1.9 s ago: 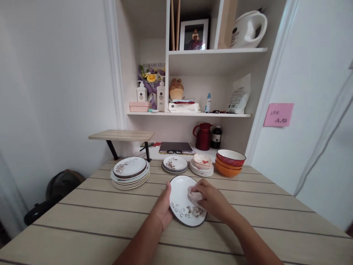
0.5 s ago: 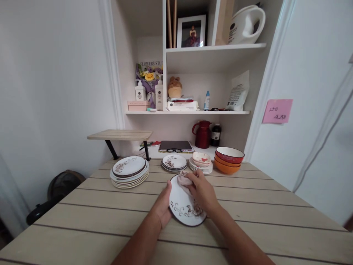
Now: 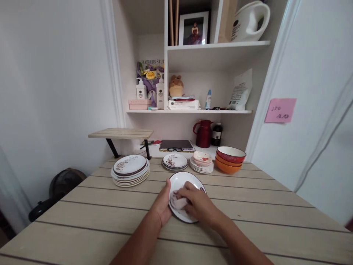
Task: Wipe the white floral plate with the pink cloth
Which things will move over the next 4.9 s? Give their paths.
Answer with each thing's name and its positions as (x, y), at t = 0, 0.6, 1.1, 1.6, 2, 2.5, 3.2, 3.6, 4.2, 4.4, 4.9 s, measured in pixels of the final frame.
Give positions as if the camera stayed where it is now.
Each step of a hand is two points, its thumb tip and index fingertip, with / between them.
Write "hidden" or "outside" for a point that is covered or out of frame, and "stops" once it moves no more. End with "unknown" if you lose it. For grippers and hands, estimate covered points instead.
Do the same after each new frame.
pink cloth: (178, 201) (187, 197) (184, 194) (186, 193) (189, 187) (190, 192) (180, 194) (192, 187) (188, 182) (194, 188) (180, 208)
left hand: (171, 180)/(184, 182) (173, 180)/(183, 182) (179, 185)/(182, 183) (181, 187)/(183, 184) (181, 188)/(183, 184) (180, 186)/(184, 185) (172, 181)/(182, 182) (169, 180)/(179, 179) stops
right hand: (189, 206)/(180, 200) (198, 204)/(190, 199) (194, 201)/(184, 193) (191, 199)/(185, 184) (197, 192)/(190, 190) (199, 204)/(186, 193) (184, 202)/(179, 193) (196, 190)/(192, 185) (194, 187)/(187, 181) (200, 190)/(193, 186) (190, 207)/(172, 204)

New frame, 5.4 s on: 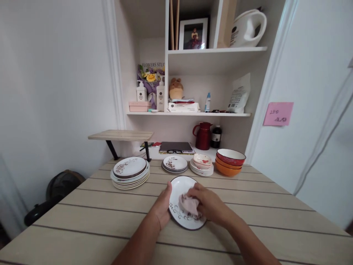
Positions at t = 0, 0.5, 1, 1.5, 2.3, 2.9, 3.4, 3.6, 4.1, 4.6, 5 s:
pink cloth: (190, 205) (191, 188) (185, 207) (194, 212) (194, 215) (191, 192) (189, 194) (190, 195) (183, 196) (191, 207) (186, 187)
right hand: (199, 206)/(186, 198) (200, 190)/(190, 182) (196, 207)/(182, 200) (202, 212)/(189, 209) (201, 212)/(189, 209) (198, 194)/(190, 185) (200, 194)/(190, 192) (198, 199)/(191, 196) (191, 201)/(183, 197) (200, 212)/(187, 205) (190, 197)/(183, 183)

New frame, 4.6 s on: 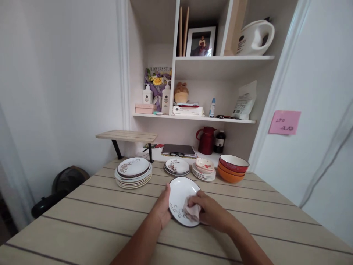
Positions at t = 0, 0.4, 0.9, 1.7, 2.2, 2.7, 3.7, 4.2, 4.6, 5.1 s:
white floral plate: (185, 202) (186, 202) (187, 202) (186, 205) (188, 204) (188, 206) (186, 205) (190, 192) stops
pink cloth: (192, 211) (187, 190) (178, 194) (180, 188) (179, 210) (182, 203) (185, 206) (188, 192) stops
left hand: (171, 184)/(182, 185) (171, 184)/(182, 185) (172, 184)/(183, 186) (169, 182)/(184, 188) (171, 184)/(186, 189) (181, 193)/(183, 188) (179, 190)/(181, 188) (170, 183)/(166, 172) (181, 193)/(184, 179) (186, 206)/(190, 190)
right hand: (200, 216)/(188, 209) (191, 200)/(184, 186) (185, 203)/(177, 187) (186, 198)/(178, 185) (185, 222)/(178, 207) (189, 215)/(180, 196) (193, 194)/(184, 195) (199, 186)/(189, 187) (197, 186)/(190, 186) (199, 184)/(191, 184)

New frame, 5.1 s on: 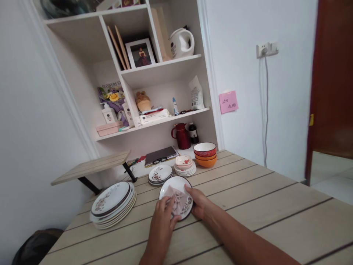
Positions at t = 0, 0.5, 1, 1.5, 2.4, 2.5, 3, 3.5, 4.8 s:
white floral plate: (176, 199) (176, 201) (176, 201) (176, 200) (173, 201) (173, 201) (169, 198) (172, 198) (165, 212)
pink cloth: (178, 199) (177, 201) (179, 208) (177, 205) (177, 206) (176, 206) (175, 205) (177, 207) (174, 203)
left hand: (176, 216)/(176, 197) (174, 218)/(179, 197) (182, 228)/(177, 198) (180, 224)/(182, 205) (174, 212)/(178, 207) (173, 210)/(177, 206) (171, 214)/(167, 196) (171, 214)/(175, 208) (172, 211)/(178, 200)
right hand: (183, 186)/(177, 189) (183, 186)/(176, 191) (182, 186)/(176, 192) (182, 186)/(177, 191) (178, 189)/(174, 190) (178, 190)/(174, 189) (177, 187)/(170, 187) (180, 185)/(173, 188) (175, 190)/(164, 200)

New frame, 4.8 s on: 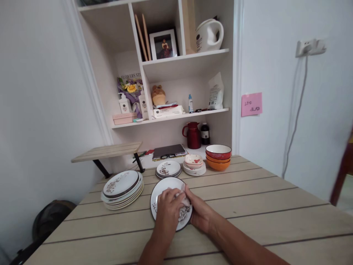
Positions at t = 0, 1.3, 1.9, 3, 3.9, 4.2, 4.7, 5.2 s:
white floral plate: (172, 204) (175, 203) (181, 208) (185, 198) (177, 203) (185, 192) (179, 210) (186, 192)
pink cloth: (182, 197) (183, 197) (169, 190) (176, 196) (189, 203) (190, 201) (174, 190) (186, 198)
left hand: (179, 205)/(187, 196) (182, 204)/(188, 196) (166, 197)/(171, 188) (171, 204)/(179, 193) (186, 210)/(195, 196) (185, 209)/(195, 199) (170, 200)/(175, 186) (183, 207)/(191, 195)
right hand: (184, 185)/(172, 193) (185, 185)/(176, 191) (186, 186)/(179, 194) (192, 181)/(184, 188) (187, 183)/(179, 192) (196, 177)/(186, 184) (185, 187)/(177, 195) (195, 178)/(186, 183)

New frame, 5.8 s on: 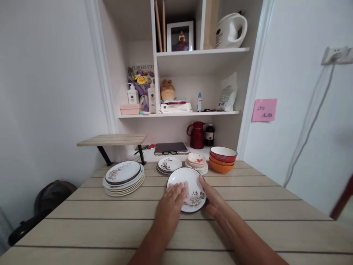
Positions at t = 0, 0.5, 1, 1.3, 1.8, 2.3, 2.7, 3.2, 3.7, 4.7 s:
white floral plate: (186, 190) (176, 206) (181, 192) (176, 201) (181, 192) (178, 195) (178, 196) (181, 191) (177, 197) (177, 198)
pink cloth: (185, 194) (176, 184) (187, 194) (177, 186) (187, 196) (173, 186) (188, 197) (174, 187) (183, 193) (180, 189)
left hand: (179, 200)/(188, 189) (172, 194)/(175, 178) (179, 203)/(185, 188) (176, 196)/(177, 180) (178, 204)/(187, 191) (169, 193)/(173, 180) (180, 202)/(189, 194) (169, 194)/(176, 183) (178, 198)/(186, 187) (173, 197)/(180, 182)
right hand: (197, 176)/(188, 180) (185, 183)/(175, 191) (192, 179)/(183, 184) (187, 181)/(178, 188) (191, 179)/(183, 183) (190, 180)/(181, 184) (189, 180)/(180, 185) (192, 179)/(183, 182) (188, 180)/(180, 186) (187, 180)/(178, 186)

